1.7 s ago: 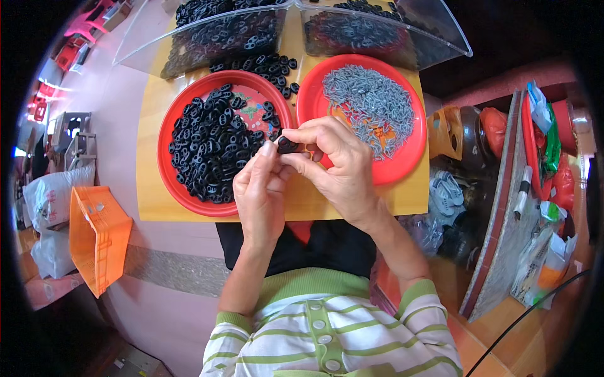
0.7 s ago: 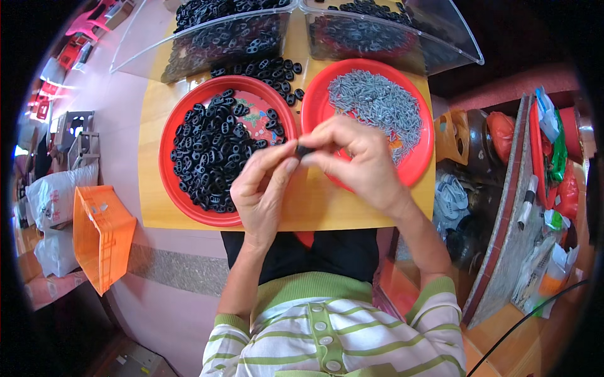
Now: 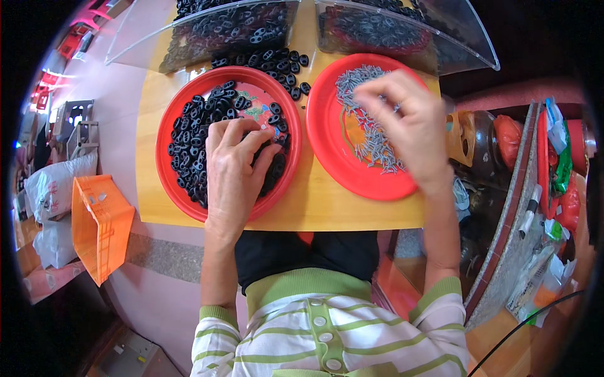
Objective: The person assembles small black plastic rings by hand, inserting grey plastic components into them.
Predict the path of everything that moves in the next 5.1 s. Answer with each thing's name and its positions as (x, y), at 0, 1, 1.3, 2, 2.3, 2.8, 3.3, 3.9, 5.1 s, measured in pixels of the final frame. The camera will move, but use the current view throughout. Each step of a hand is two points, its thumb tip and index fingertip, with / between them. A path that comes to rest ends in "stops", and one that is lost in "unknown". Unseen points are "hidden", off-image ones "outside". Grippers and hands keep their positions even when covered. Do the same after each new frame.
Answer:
small black plastic insert: hidden hidden (276, 144) (315, 175) (304, 171) (305, 176) (306, 175) (306, 176) (293, 173)
small grey pin: hidden hidden (339, 154) (331, 176) (324, 172) (315, 178) (315, 176) (314, 177) (303, 172)
left hand: (274, 147)/(271, 134) (278, 144)/(278, 133) (283, 152)/(277, 145) (310, 175)/(315, 164) (302, 178)/(310, 166) (299, 180)/(311, 171) (302, 179)/(311, 172) (302, 179)/(312, 174) (295, 180)/(300, 170)
right hand: (375, 94)/(377, 85) (353, 156)/(354, 147) (348, 158)/(351, 153) (343, 179)/(346, 171) (336, 178)/(338, 171) (325, 180)/(326, 173) (328, 178)/(327, 170) (327, 178)/(323, 170) (283, 119)/(286, 110)

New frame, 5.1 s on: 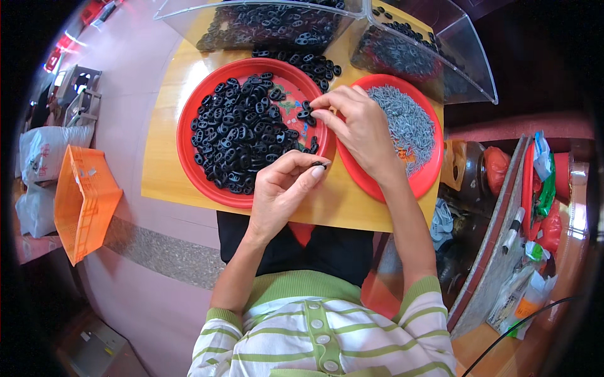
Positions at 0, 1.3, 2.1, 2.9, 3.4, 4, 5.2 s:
small black plastic insert: (318, 165) (329, 159) (335, 150) (334, 152) (336, 151) (339, 153) (345, 175)
black plastic oval ring: (304, 115) (342, 150) (357, 143) (348, 148) (346, 150) (345, 158) (349, 175)
left hand: (319, 172)/(325, 164) (320, 161)/(330, 147) (332, 152)/(340, 145) (333, 158)/(339, 142) (335, 160)/(340, 144) (326, 161)/(336, 153) (333, 183)/(338, 163)
right hand: (316, 116)/(318, 108) (350, 160)/(351, 150) (366, 148)/(360, 141) (356, 155)/(351, 143) (352, 160)/(350, 147) (345, 172)/(355, 148) (354, 189)/(354, 165)

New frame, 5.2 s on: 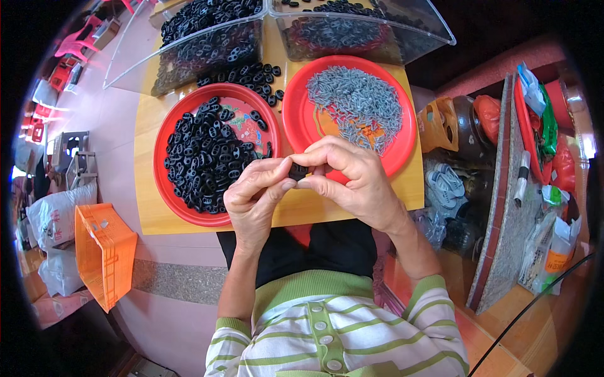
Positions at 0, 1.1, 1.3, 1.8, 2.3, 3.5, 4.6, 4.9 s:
small black plastic piece: hidden hidden hidden (254, 164) (268, 147) hidden hidden hidden
small black plastic insert: hidden hidden hidden hidden hidden hidden (303, 193) (293, 183)
small grey pin: hidden hidden hidden hidden (336, 147) (346, 155) (308, 174) (297, 180)
left hand: (291, 182)/(286, 162) (266, 161)/(263, 152) (263, 158)/(261, 150) (245, 168)/(249, 162) (263, 154)/(264, 139) (265, 145)/(267, 138) (294, 191)/(304, 178) (289, 192)/(291, 173)
right hand: (308, 183)/(299, 160) (373, 4)/outside (358, 59)/(356, 47) (351, 140)/(351, 136) (345, 152)/(345, 144) (352, 162)/(352, 154) (312, 191)/(313, 185) (303, 178)/(302, 174)

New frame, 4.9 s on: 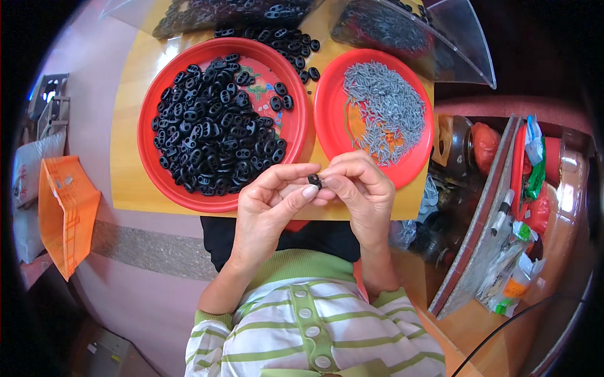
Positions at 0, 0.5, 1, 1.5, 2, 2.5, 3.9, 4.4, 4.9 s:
small black plastic insert: (314, 180) (313, 177) (315, 173) (316, 170) (314, 168) (313, 169) (288, 171) (296, 169) (294, 165)
small grey pin: (322, 179) (322, 174) (323, 172) (325, 170) (322, 169) hidden (299, 169) (306, 166) (305, 162)
left hand: (309, 190)/(313, 168) (309, 182)/(317, 172) (309, 178)/(314, 170) (310, 175)/(314, 167) (309, 175)/(313, 166) (311, 175)/(311, 171) (288, 175)/(290, 169) (294, 175)/(296, 166) (292, 173)/(294, 164)
right hand: (330, 178)/(329, 174) (333, 171)/(329, 165) (331, 171)/(328, 165) (335, 169)/(330, 163) (331, 167)/(327, 161) (326, 168)/(326, 166) (300, 134)/(297, 127) (291, 110)/(292, 93) (292, 103)/(293, 94)

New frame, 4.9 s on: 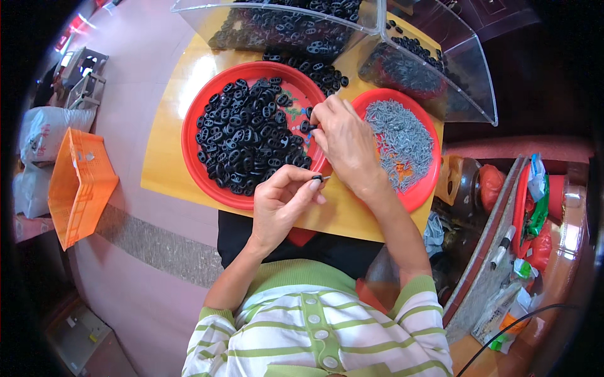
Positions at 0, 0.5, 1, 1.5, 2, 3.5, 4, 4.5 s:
small black plastic insert: (317, 178) (324, 157) (331, 149) (330, 148) (333, 148) (337, 163) stops
small grey pin: (327, 177) (332, 156) (338, 148) hidden hidden hidden hidden hidden
black plastic oval ring: (313, 125) (349, 137) (348, 144) (343, 144) (342, 145) (345, 157) (344, 158) (341, 161)
left hand: (315, 184)/(317, 177) (321, 163)/(324, 158) (329, 153)/(330, 151) (329, 152)/(330, 150) (330, 153)/(332, 148) (329, 161)/(335, 162) stops
right hand: (322, 128)/(323, 120) (357, 140)/(352, 131) (358, 146)/(351, 135) (350, 147)/(346, 136) (350, 150)/(345, 141) (351, 161)/(350, 154) (351, 165)/(350, 155) (351, 168)/(349, 156)

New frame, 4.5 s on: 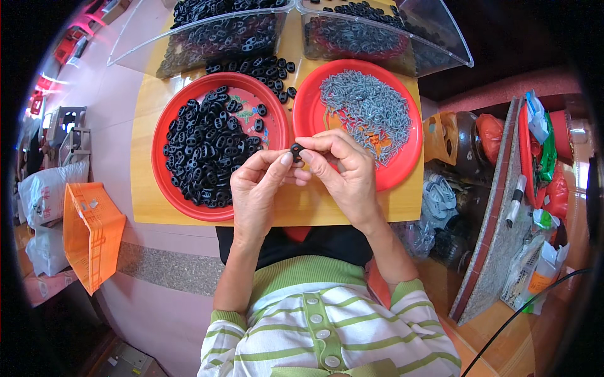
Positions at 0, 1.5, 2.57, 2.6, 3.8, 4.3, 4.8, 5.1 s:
left hand: (285, 155)/(293, 155) (292, 162)/(298, 157) (287, 162)/(297, 161) (287, 161)/(297, 160) (293, 165)/(299, 157) (287, 163)/(298, 157) (286, 166)/(298, 161) (287, 169)/(295, 165)
right hand: (310, 154)/(304, 142) (314, 164)/(307, 148) (310, 168)/(307, 144) (310, 168)/(306, 144) (314, 165)/(310, 148) (309, 172)/(309, 145) (311, 172)/(309, 146) (314, 170)/(309, 145)

